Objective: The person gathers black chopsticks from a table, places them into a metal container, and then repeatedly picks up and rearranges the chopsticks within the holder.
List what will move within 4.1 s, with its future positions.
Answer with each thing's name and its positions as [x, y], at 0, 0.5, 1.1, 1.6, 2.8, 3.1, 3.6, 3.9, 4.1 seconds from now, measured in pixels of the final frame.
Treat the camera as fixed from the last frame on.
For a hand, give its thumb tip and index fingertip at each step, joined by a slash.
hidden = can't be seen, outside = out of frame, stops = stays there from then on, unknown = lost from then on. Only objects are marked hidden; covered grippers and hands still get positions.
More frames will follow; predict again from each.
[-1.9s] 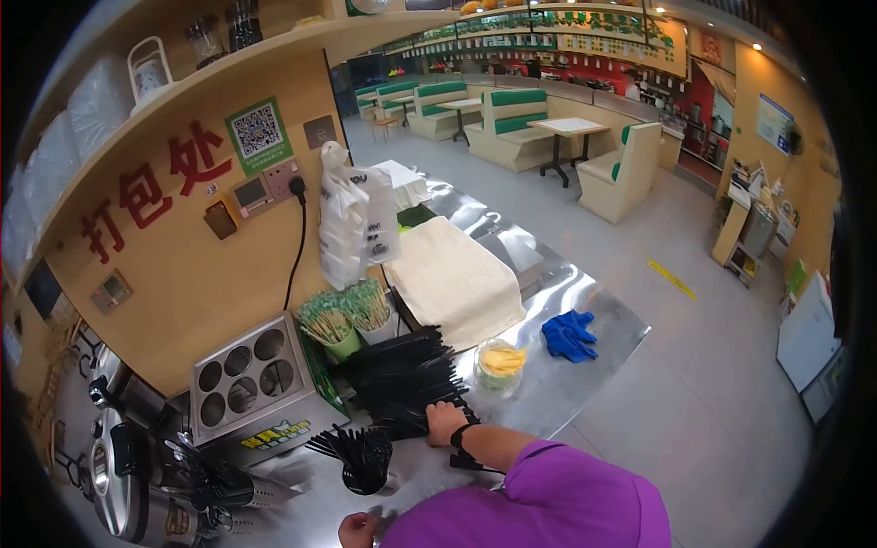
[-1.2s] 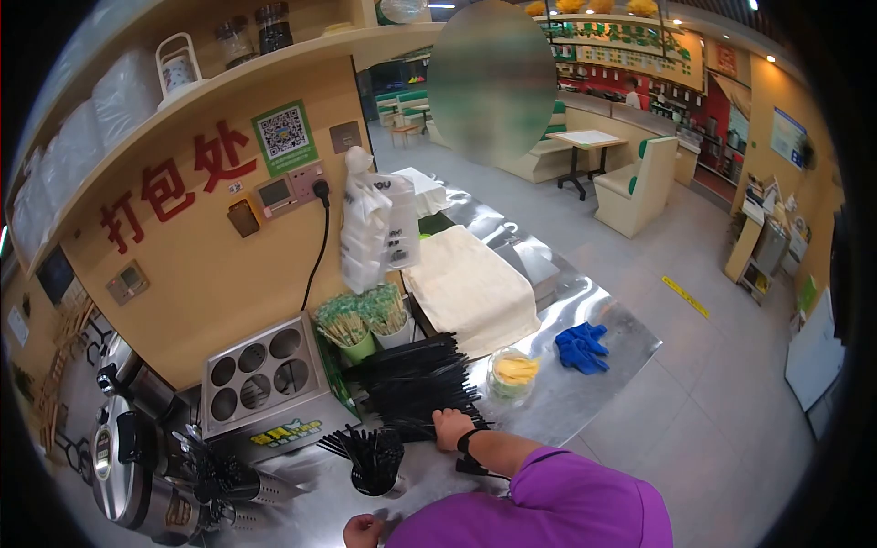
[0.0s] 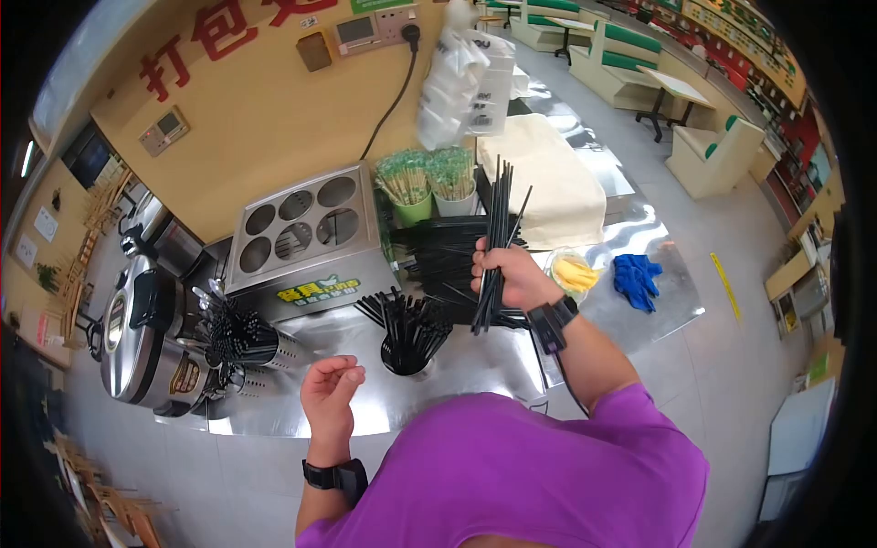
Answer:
bundle of black chopsticks: [495, 249] [483, 286] [482, 328] [324, 372] hidden hidden hidden hidden hidden
left hand: [356, 373]/[346, 361] [476, 385]/[471, 364] [446, 398]/[444, 374] [281, 387]/[285, 381] [365, 330]/[336, 303] [407, 366]/[363, 310] [429, 351]/[392, 308] [429, 359]/[389, 317] [428, 360]/[390, 318]
right hand: [483, 262]/[479, 246] [460, 335]/[456, 307] [428, 393]/[423, 365] [467, 349]/[463, 310] [407, 343]/[417, 285] [408, 340]/[405, 283] [398, 360]/[404, 303] [397, 365]/[400, 308] [401, 371]/[398, 305]

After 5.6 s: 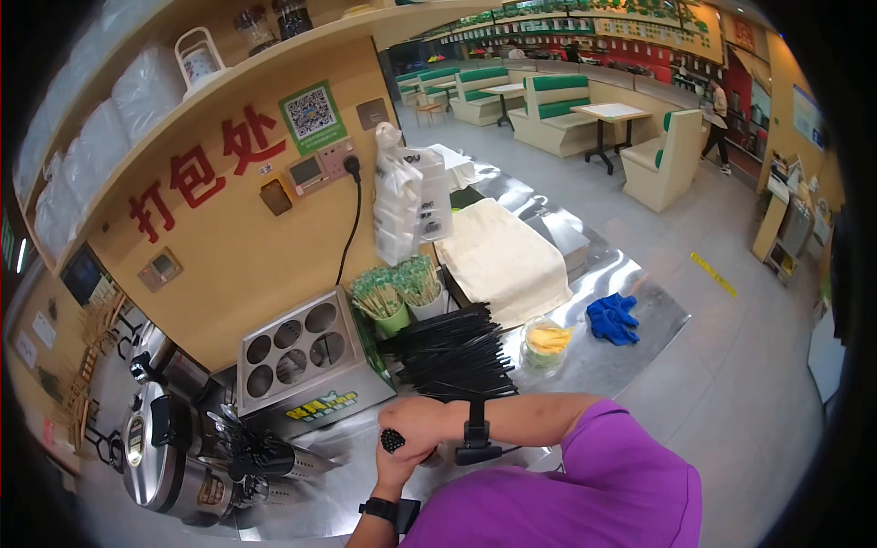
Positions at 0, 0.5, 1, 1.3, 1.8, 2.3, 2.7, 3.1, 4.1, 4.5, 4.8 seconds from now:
large bunch of black chopsticks: [395, 440] [396, 439] [399, 445] [398, 448] [403, 439] [409, 437] [409, 435] [401, 431] [401, 427] [394, 426] [415, 421]
right hand: [401, 453]/[385, 426] [395, 450]/[394, 434] [400, 452]/[392, 435] [400, 457]/[393, 439] [400, 447]/[400, 432] [408, 446]/[405, 430] [407, 447]/[402, 428] [402, 444]/[398, 425] [402, 440]/[399, 418] [388, 439]/[382, 410] [420, 368]/[424, 348]

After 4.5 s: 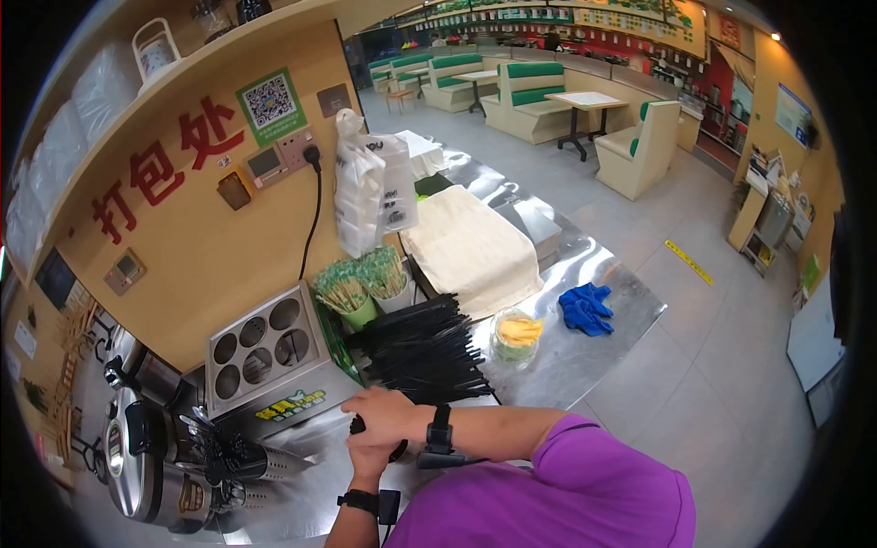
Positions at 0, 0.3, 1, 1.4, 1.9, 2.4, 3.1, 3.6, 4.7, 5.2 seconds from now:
large bunch of black chopsticks: [360, 427] [382, 421] stops
bundle of black chopsticks: hidden hidden [426, 388] [429, 388] [432, 393] [432, 401] [446, 409] [456, 413] [461, 399] [475, 413]
right hand: [356, 441]/[348, 411] [385, 367]/[389, 344] [453, 395]/[434, 368] [457, 397]/[439, 374] [445, 400]/[443, 385] [455, 416]/[448, 389] [458, 428]/[458, 399] [471, 435]/[468, 408] [476, 421]/[482, 396] [479, 435]/[496, 413]

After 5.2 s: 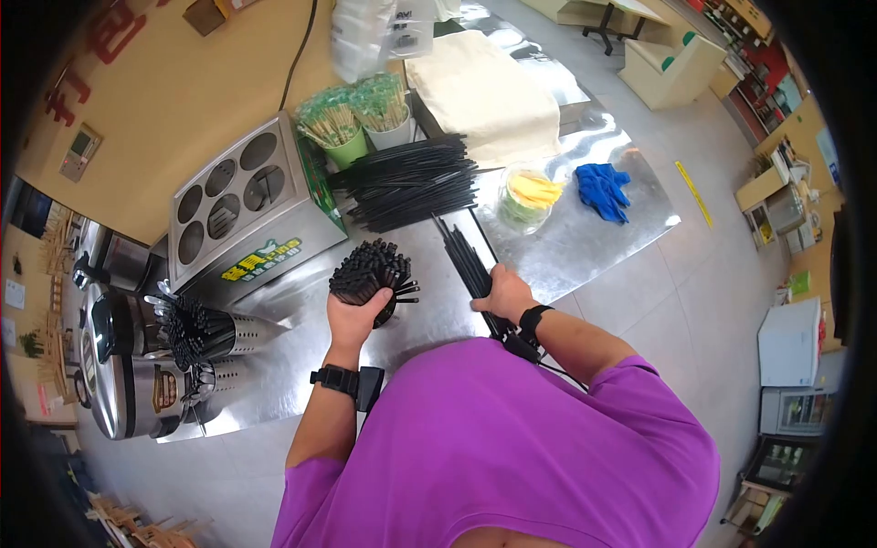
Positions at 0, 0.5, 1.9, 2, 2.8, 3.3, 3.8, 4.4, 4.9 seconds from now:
bundle of black chopsticks: [474, 277] [471, 291] [475, 299] [475, 300] [483, 301] [402, 269] [205, 247] [363, 274] [371, 274]
single black chopstick: hidden hidden hidden hidden hidden hidden [444, 309] [473, 271] [445, 258]
left hand: [390, 290]/[377, 268] [390, 293]/[380, 269] [358, 313]/[338, 274] [353, 320]/[339, 282] [340, 335]/[333, 318] [357, 357]/[344, 327] [282, 251]/[267, 246] [372, 293]/[361, 283] [379, 304]/[353, 276]
right hand: [477, 304]/[497, 281] [475, 323]/[493, 302] [464, 336]/[495, 313] [461, 341]/[490, 320] [477, 344]/[480, 335] [439, 345]/[428, 320] [441, 217]/[419, 246] [505, 294]/[509, 290] [490, 280]/[477, 264]

